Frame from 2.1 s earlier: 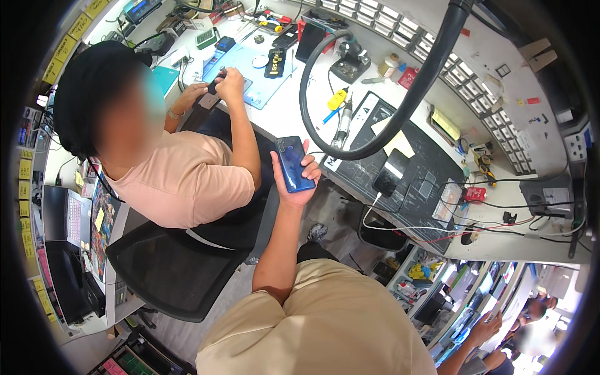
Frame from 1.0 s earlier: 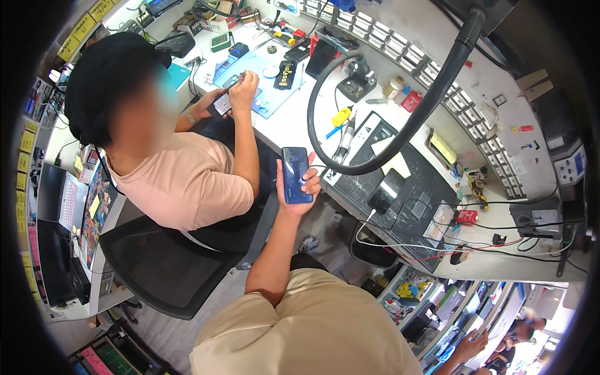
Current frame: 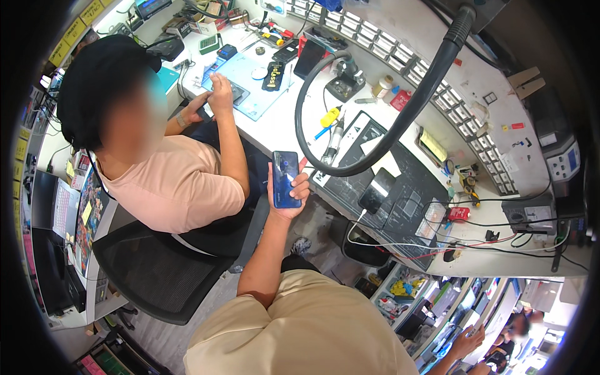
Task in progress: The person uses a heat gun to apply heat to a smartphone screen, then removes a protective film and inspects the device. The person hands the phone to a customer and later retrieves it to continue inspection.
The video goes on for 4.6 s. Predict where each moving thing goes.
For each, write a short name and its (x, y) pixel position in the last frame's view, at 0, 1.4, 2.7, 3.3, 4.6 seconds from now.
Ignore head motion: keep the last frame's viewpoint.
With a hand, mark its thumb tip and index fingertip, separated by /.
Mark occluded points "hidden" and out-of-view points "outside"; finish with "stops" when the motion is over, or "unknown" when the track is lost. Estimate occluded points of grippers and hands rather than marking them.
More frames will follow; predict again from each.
blue smartphone: (286, 179) (287, 190) (308, 241) (293, 229) (308, 252)
left hand: (270, 164)/(308, 159) (280, 176)/(313, 172) (309, 227)/(337, 236) (291, 217)/(323, 217) (298, 242)/(306, 241)
right hand: (474, 327)/(484, 326) (474, 327)/(485, 326) (474, 326)/(484, 325) (474, 327)/(485, 324) (320, 270)/(316, 264)

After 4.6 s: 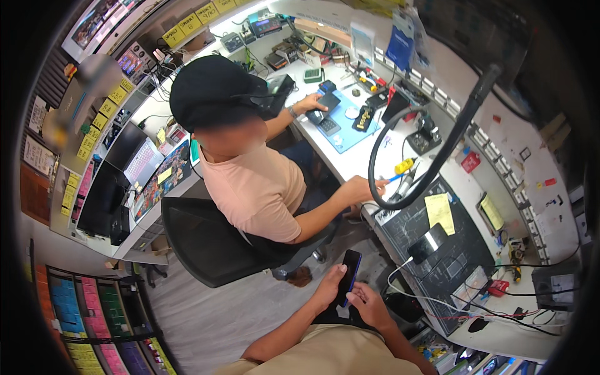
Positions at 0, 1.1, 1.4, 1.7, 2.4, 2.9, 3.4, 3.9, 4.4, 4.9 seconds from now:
blue smartphone: (348, 277) outside outside outside outside outside outside outside outside outside
left hand: (343, 266)/(350, 269) outside outside outside outside outside outside outside outside outside
right hand: (351, 295)/(350, 290) outside outside outside outside outside outside outside outside outside

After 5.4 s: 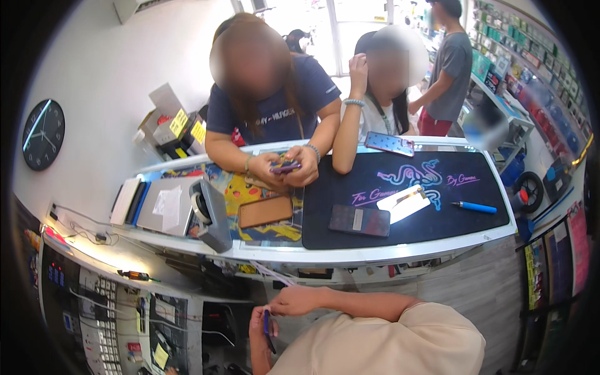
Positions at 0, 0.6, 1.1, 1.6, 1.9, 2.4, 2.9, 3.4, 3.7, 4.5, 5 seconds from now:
blue smartphone: (268, 330) (257, 322) (243, 324) (241, 323) (244, 319) (252, 306) (268, 301) (266, 303) (266, 303) (284, 314) (350, 318)
SIM ejector pin on pink lanyard: (281, 278) (267, 305) (255, 313) (255, 314) (253, 312) (239, 273) (239, 273) (239, 273) (239, 273) (239, 273) hidden
small SIM card tray: hidden hidden hidden hidden hidden hidden hidden hidden (243, 304) (257, 310) (316, 307)
left hand: (263, 309)/(269, 311) (252, 317)/(238, 304) (244, 322)/(225, 308) (250, 322)/(220, 308) (256, 320)/(226, 308) (233, 310)/(232, 296) (239, 301)/(241, 286) (234, 302)/(241, 299) (234, 302)/(241, 300) (252, 308)/(259, 307) (309, 307)/(313, 307)
right hand: (274, 311)/(281, 312) (258, 302)/(261, 305) (244, 306)/(246, 309) (243, 307)/(245, 309) (245, 304)/(253, 309) (248, 303)/(246, 299) (259, 297)/(258, 292) (258, 300)/(256, 296) (257, 300)/(257, 296) (276, 310)/(275, 304) (346, 314)/(340, 308)

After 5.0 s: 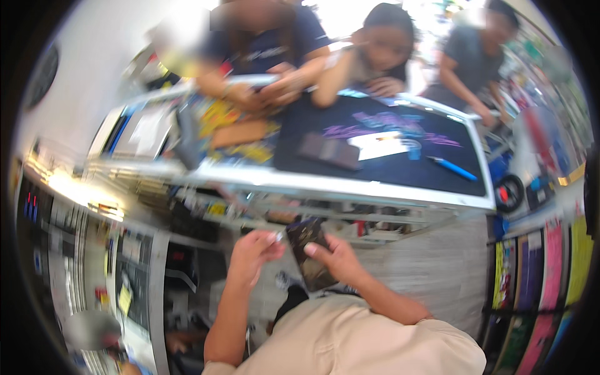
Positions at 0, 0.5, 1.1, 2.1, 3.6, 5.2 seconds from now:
blue smartphone: (312, 254) (456, 261) (494, 233) (503, 187) (490, 205) hidden
small SIM card tray: (278, 236) (433, 201) (476, 134) (455, 102) hidden hidden
left hand: (271, 234)/(275, 236) (433, 196)/(428, 200) (478, 128)/(472, 131) (456, 100)/(452, 101) (520, 249)/(516, 233) (509, 157)/(506, 157)
right hand: (309, 248)/(304, 242) (472, 250)/(453, 244) (509, 228)/(492, 220) (508, 177)/(497, 180) (497, 193)/(483, 191) (526, 163)/(522, 163)

